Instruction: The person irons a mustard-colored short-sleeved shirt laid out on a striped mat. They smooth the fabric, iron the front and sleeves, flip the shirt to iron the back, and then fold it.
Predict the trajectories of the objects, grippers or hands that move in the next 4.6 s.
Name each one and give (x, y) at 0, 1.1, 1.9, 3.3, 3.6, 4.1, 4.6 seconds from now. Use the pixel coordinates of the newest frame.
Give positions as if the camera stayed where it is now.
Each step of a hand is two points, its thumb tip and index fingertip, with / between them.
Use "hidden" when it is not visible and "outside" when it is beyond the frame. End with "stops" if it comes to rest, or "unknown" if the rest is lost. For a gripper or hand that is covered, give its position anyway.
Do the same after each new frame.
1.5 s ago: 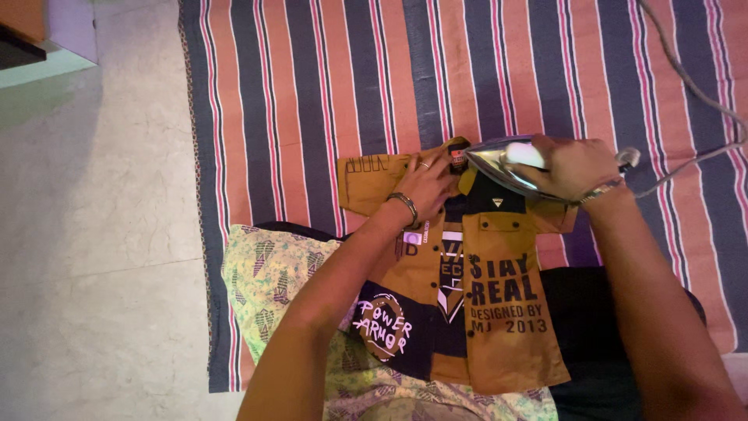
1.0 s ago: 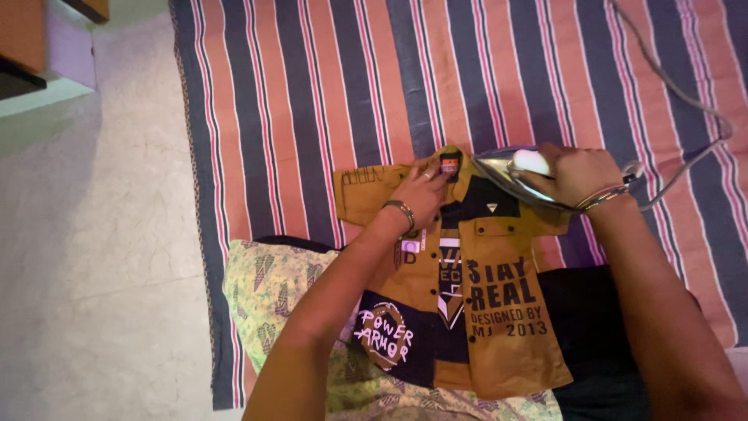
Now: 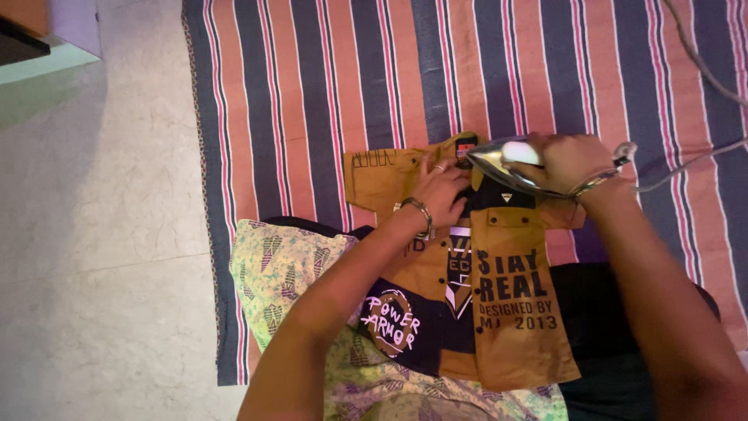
white and chrome corded iron: (538, 164) (504, 167) (574, 161) (735, 95) (738, 92) (711, 116) (711, 116)
left hand: (461, 201)/(465, 186) (451, 221)/(461, 194) (458, 185)/(456, 150) (462, 197)/(475, 168) stops
right hand: (511, 167)/(533, 148) (492, 172)/(510, 151) (553, 175)/(570, 152) (696, 132)/(740, 116) (694, 138)/(742, 121) (732, 161)/outside (531, 173)/(539, 152)

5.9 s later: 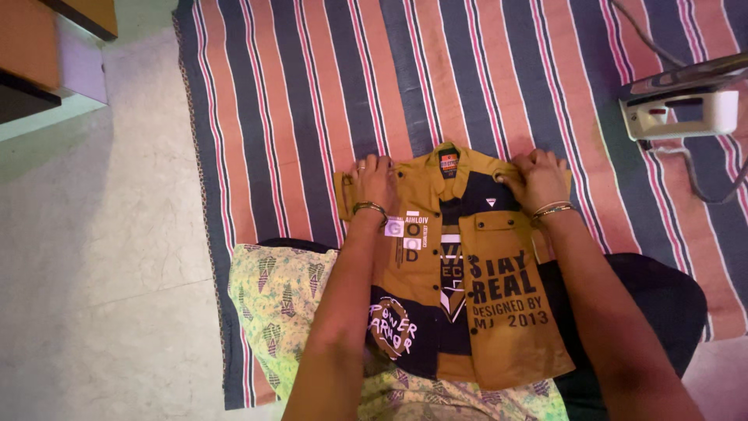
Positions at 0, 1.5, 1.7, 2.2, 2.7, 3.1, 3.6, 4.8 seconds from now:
mustard short-sleeved printed shirt: (456, 264) (557, 66) (458, 124) (428, 127) (427, 129) (452, 138) (449, 143) (427, 126)
right hand: (502, 180)/(514, 167) (689, 194)/(687, 157) (456, 225)/(451, 215) (517, 176)/(524, 169) (535, 152)/(548, 151) (584, 150)/(590, 145) (574, 160)/(583, 152) (501, 30)/(510, 12)

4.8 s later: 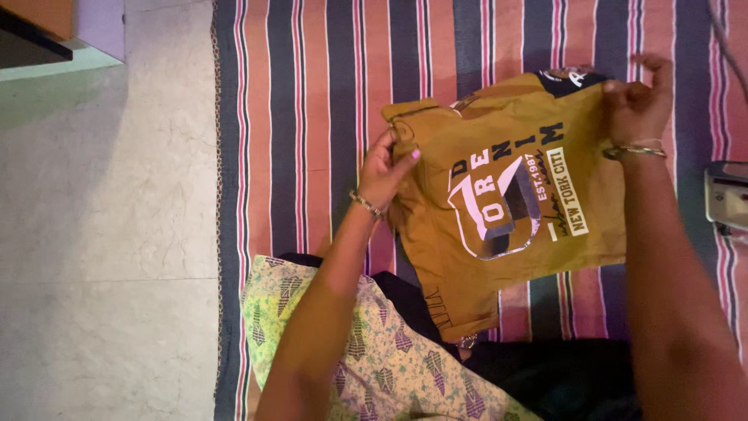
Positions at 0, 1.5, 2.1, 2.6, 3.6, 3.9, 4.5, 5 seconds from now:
mustard short-sleeved printed shirt: (510, 193) (504, 215) (524, 216) (528, 214) (509, 213) (512, 215) stops
white and chrome corded iron: (728, 193) (728, 193) (728, 193) outside (615, 269) (620, 273) (600, 274) (594, 276)
left hand: (418, 156)/(413, 135) (453, 221)/(455, 179) (456, 214)/(450, 170) (479, 300)/(482, 255) (475, 344)/(484, 331) (469, 346)/(486, 327) stops
right hand: (612, 90)/(630, 73) (544, 147)/(558, 115) (633, 271)/(666, 247) outside (587, 265)/(622, 258) (585, 278)/(615, 264) (561, 290)/(590, 272) (557, 297)/(578, 264)

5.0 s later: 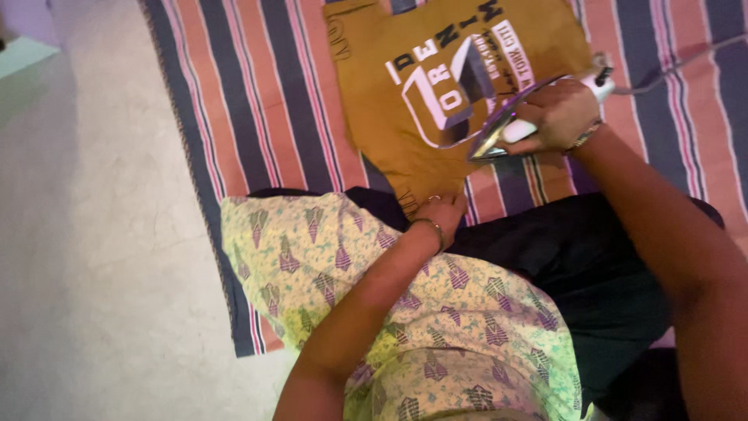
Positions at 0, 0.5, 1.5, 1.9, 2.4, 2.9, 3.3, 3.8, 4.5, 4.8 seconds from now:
white and chrome corded iron: (538, 119) (586, 98) (487, 143) (464, 146) (447, 138) (436, 146) (423, 151) (410, 151) (406, 140) (409, 137)
left hand: (447, 227)/(461, 203) (456, 224)/(460, 206) (445, 217)/(444, 202) (386, 162)/(382, 157) (381, 160)/(380, 155) (335, 125)/(343, 124) (350, 121)/(352, 129) (360, 113)/(355, 120) (351, 110)/(356, 116) (364, 119)/(348, 117)
right hand: (505, 146)/(518, 109) (548, 105)/(574, 88) (464, 158)/(490, 133) (446, 157)/(471, 133) (420, 148)/(448, 128) (411, 159)/(437, 138) (401, 165)/(424, 142) (388, 169)/(412, 146) (383, 156)/(408, 132) (385, 150)/(411, 130)

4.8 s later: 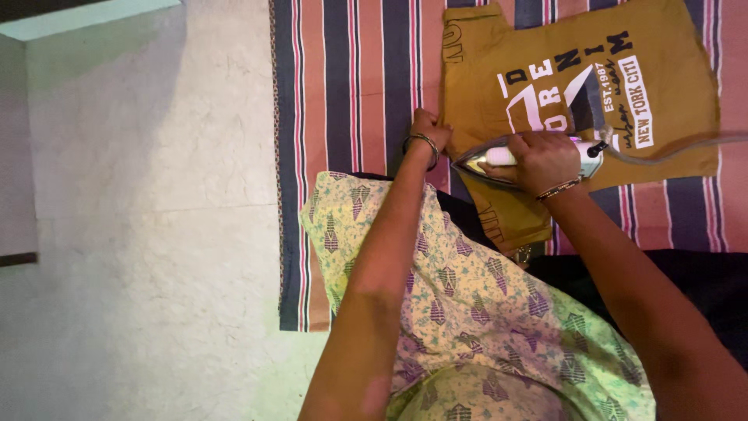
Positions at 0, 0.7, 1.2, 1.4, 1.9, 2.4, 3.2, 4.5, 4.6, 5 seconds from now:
mustard short-sleeved printed shirt: (570, 103) (559, 105) (572, 95) (565, 88) (574, 98) (572, 95) (567, 100) (581, 114) (583, 109) (588, 108)
white and chrome corded iron: (526, 159) (526, 170) (523, 131) (519, 119) (536, 166) (530, 132) (531, 147) (538, 95) (538, 89) (535, 78)
left hand: (450, 125)/(433, 120) (438, 116)/(427, 118) (447, 111)/(434, 122) (446, 110)/(433, 120) (457, 116)/(435, 116) (442, 122)/(430, 121) (447, 109)/(438, 115) (441, 127)/(438, 127) (442, 127)/(438, 126) (519, 206)/(539, 176)
right hand: (481, 164)/(516, 150) (489, 193)/(511, 165) (479, 140)/(510, 118) (473, 128)/(506, 109) (504, 193)/(515, 155) (489, 146)/(513, 120) (493, 168)/(516, 142) (489, 108)/(523, 86) (493, 93)/(530, 77) (489, 70)/(529, 55)

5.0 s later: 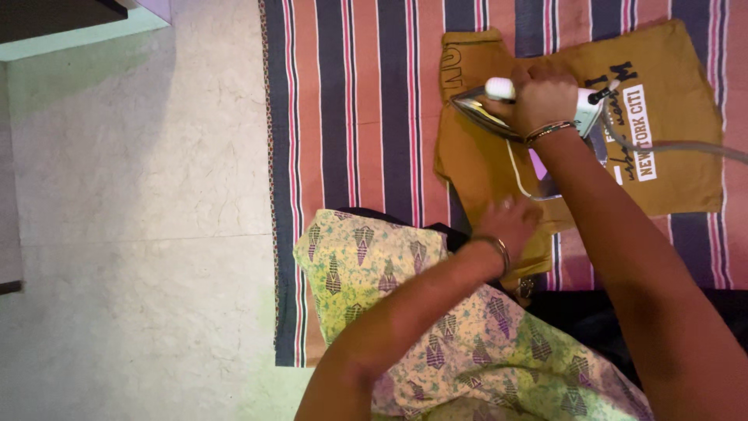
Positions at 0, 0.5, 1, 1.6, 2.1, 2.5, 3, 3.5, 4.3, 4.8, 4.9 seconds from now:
white and chrome corded iron: (526, 109) (526, 120) (526, 121) (515, 138) (522, 124) (521, 112) (513, 115) (513, 72) (503, 59) (508, 73) (520, 91)
left hand: (516, 233)/(535, 203) (520, 267)/(529, 251) (519, 294)/(530, 253) (532, 288)/(518, 265) (421, 152)/(418, 145) (420, 136)/(416, 119) (430, 117)/(421, 90) (460, 141)/(452, 98) (464, 150)/(457, 110) (456, 142)/(449, 102) (452, 134)/(448, 95)
right hand: (480, 102)/(519, 87) (483, 122)/(518, 105) (482, 127)/(514, 105) (475, 154)/(497, 130) (479, 132)/(510, 115) (474, 112)/(509, 100) (471, 126)/(500, 103) (468, 72)/(505, 58) (459, 54)/(502, 42) (467, 56)/(507, 51) (475, 74)/(514, 70)

